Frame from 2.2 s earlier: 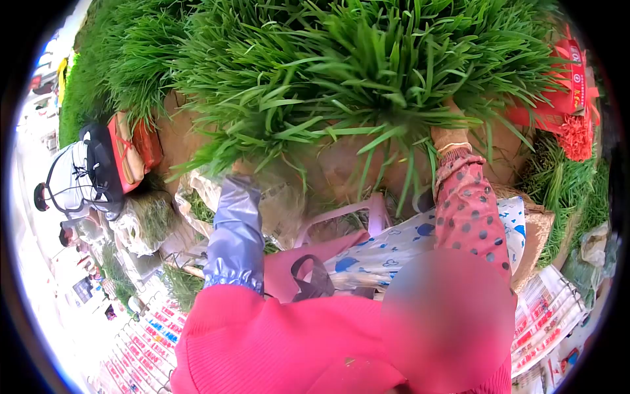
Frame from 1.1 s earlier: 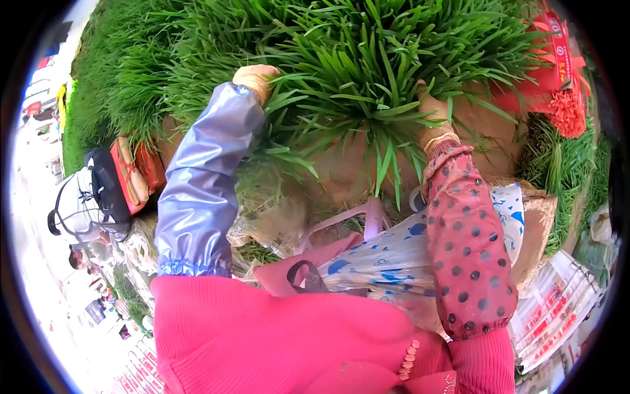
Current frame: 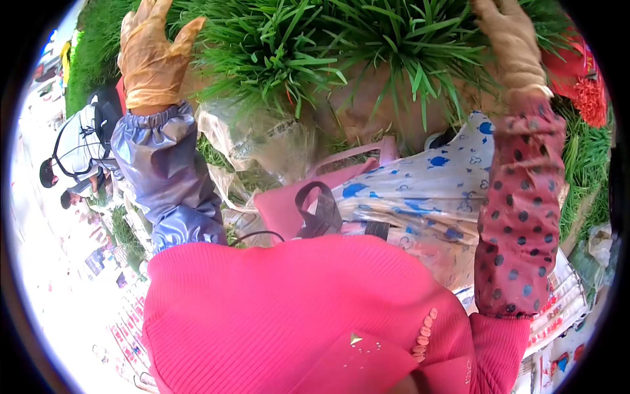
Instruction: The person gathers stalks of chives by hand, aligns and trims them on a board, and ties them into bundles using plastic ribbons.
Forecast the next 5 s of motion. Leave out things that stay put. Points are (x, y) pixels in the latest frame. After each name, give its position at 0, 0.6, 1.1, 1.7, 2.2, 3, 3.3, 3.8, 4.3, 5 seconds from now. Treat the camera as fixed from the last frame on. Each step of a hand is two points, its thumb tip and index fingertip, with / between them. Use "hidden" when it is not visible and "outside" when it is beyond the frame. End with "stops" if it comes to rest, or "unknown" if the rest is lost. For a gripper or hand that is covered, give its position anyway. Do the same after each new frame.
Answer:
handful of green chives: hidden hidden hidden (407, 312) (407, 312) (413, 306) (418, 307) (419, 336) (409, 322) (414, 371)
clear plastic bag of chives: hidden (454, 333) (454, 333) (411, 321) (415, 316) stops
left hand: (199, 13)/outside (505, 118)/(526, 107) (528, 191)/(543, 194) (538, 137)/(543, 125) (546, 127)/(548, 121) (531, 161)/(531, 150) (536, 149)/(532, 136) (530, 162)/(529, 149) (528, 150)/(533, 147) (506, 264)/(518, 260)
right hand: outside (454, 317)/(456, 313) (385, 289)/(384, 285) (379, 306)/(379, 304) (384, 268)/(379, 276) (382, 257)/(390, 265) (386, 264)/(390, 263) (388, 292)/(391, 293) (380, 279)/(381, 277) (384, 314)/(386, 310)

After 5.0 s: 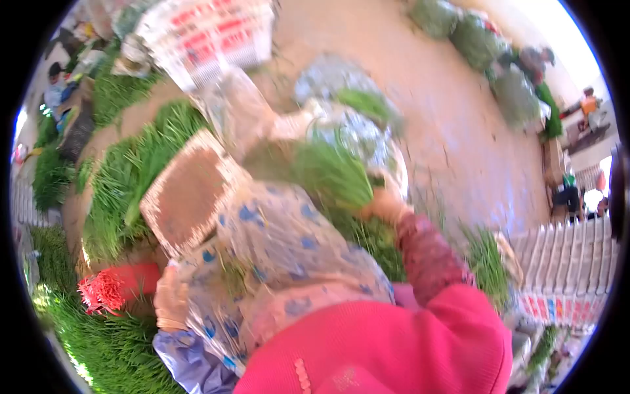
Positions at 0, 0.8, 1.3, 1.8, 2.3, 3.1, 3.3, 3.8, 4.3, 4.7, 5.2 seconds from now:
handful of green chives: (335, 175) (118, 245) (99, 194) (128, 217) (135, 207) (177, 304) (163, 312) (206, 339) (204, 330) (198, 330) (198, 343)
left hand: (188, 284)/(178, 268) (161, 220)/(159, 209) (136, 204)/(132, 186) (155, 209)/(148, 198) (212, 255)/(202, 234) (175, 264)/(187, 255) (189, 278)/(202, 270) (241, 333)/(251, 310) (236, 335)/(235, 305) (236, 339)/(232, 307) (246, 344)/(241, 317)
right hand: (364, 215)/(365, 204) (211, 257)/(191, 223) (135, 226)/(121, 199) (137, 227)/(123, 204) (146, 207)/(150, 195) (232, 304)/(202, 300) (219, 279)/(203, 266) (240, 183)/(230, 196) (257, 188)/(250, 190) (243, 241)/(247, 224) (229, 247)/(231, 232)

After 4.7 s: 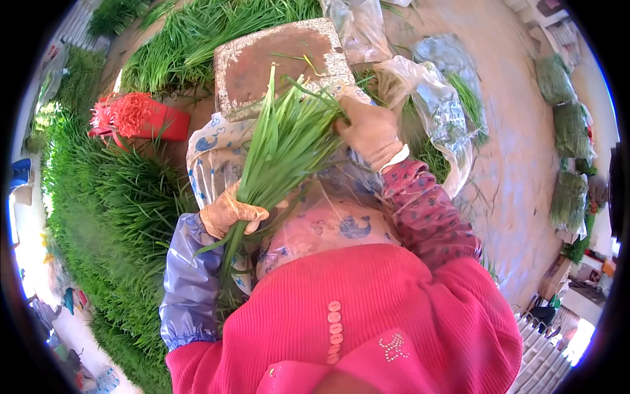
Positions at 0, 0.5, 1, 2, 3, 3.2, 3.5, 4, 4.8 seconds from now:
handful of green chives: (271, 167) (285, 173) (279, 177) (251, 173) (251, 165) (250, 161) (252, 155) (257, 151) (196, 127)
left hand: (262, 217)/(273, 181) (271, 228)/(282, 196) (261, 231)/(269, 199) (254, 218)/(264, 182) (249, 222)/(254, 198) (251, 219)/(251, 188) (257, 210)/(259, 181) (257, 206)/(259, 183) (207, 186)/(221, 155)
right hand: (336, 122)/(348, 110) (329, 114)/(334, 104) (383, 74)/(376, 77) (310, 133)/(307, 114) (334, 88)/(316, 65) (313, 98)/(293, 83) (309, 113)/(301, 102) (308, 151)/(284, 159) (421, 221)/(424, 213)

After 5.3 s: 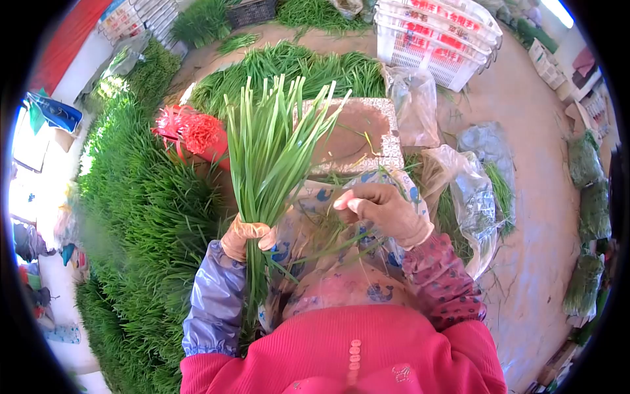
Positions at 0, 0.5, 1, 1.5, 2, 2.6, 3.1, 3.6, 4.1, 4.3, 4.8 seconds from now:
handful of green chives: (264, 187) (280, 188) (330, 211) (347, 233) (353, 235) (347, 243) (335, 238) (323, 240) (323, 239) (327, 238) (337, 239)
left hand: (267, 230)/(285, 213) (275, 245)/(288, 210) (299, 257)/(300, 213) (300, 290)/(318, 238) (332, 273)/(341, 218) (339, 271)/(347, 247) (324, 270)/(332, 262) (314, 272)/(318, 248) (319, 273)/(325, 246) (324, 271)/(332, 249) (331, 271)/(338, 245)
right hand: (355, 205)/(344, 204) (394, 133)/(376, 114) (372, 166)/(351, 159) (363, 177)/(346, 179) (380, 178)/(342, 178) (367, 204)/(369, 201) (407, 238)/(403, 224) (401, 233)/(401, 217) (360, 248)/(356, 236) (394, 239)/(388, 233) (443, 269)/(443, 258)

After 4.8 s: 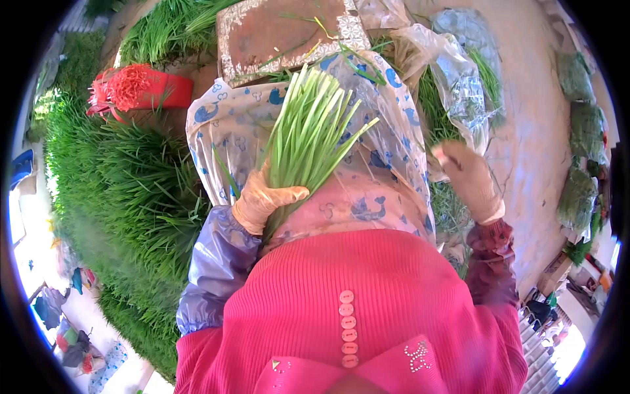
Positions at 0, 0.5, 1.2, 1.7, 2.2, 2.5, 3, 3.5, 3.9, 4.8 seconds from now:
handful of green chives: (300, 148) (302, 157) (290, 153) (286, 120) (259, 169) (261, 172) (268, 173) outside outside (261, 135)
left hand: (302, 192)/(303, 156) (311, 201)/(297, 147) (297, 207)/(295, 156) (310, 174)/(282, 144) (217, 110)/(211, 24) (269, 79)/(290, 26) (284, 77)/(280, 44) (143, 109)/(130, 80) (90, 134)/(126, 14) (242, 88)/(274, 55)
right hand: (444, 169)/(441, 155) (317, 110)/(309, 95) (397, 161)/(382, 130) (268, 146)/(259, 88) (244, 132)/(231, 87) (245, 134)/(234, 104) (253, 130)/(240, 92) unknown

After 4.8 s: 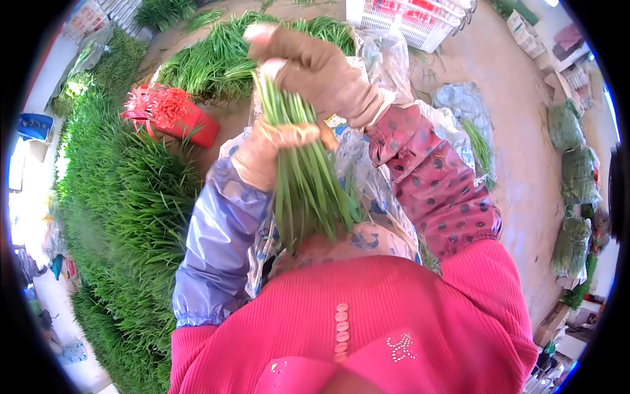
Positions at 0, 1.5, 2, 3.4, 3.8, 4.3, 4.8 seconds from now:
handful of green chives: (303, 163) (351, 115) (321, 118) (381, 95) (390, 114) (336, 94) (355, 110)
red plastic ribbon: hidden hidden (148, 127) (252, 88) (311, 89) (316, 104) (303, 119)
left hand: (303, 127)/(318, 114) (157, 147)/(155, 146) (156, 125)/(160, 130) (237, 81)/(246, 84) (311, 61)/(314, 58) (302, 119)/(291, 114) (294, 131)/(290, 120)
right hand: (269, 86)/(266, 71) (360, 115)/(355, 107) (320, 116)/(310, 104) (386, 97)/(388, 82) (393, 110)/(391, 90) (333, 92)/(331, 77) (346, 93)/(348, 72)

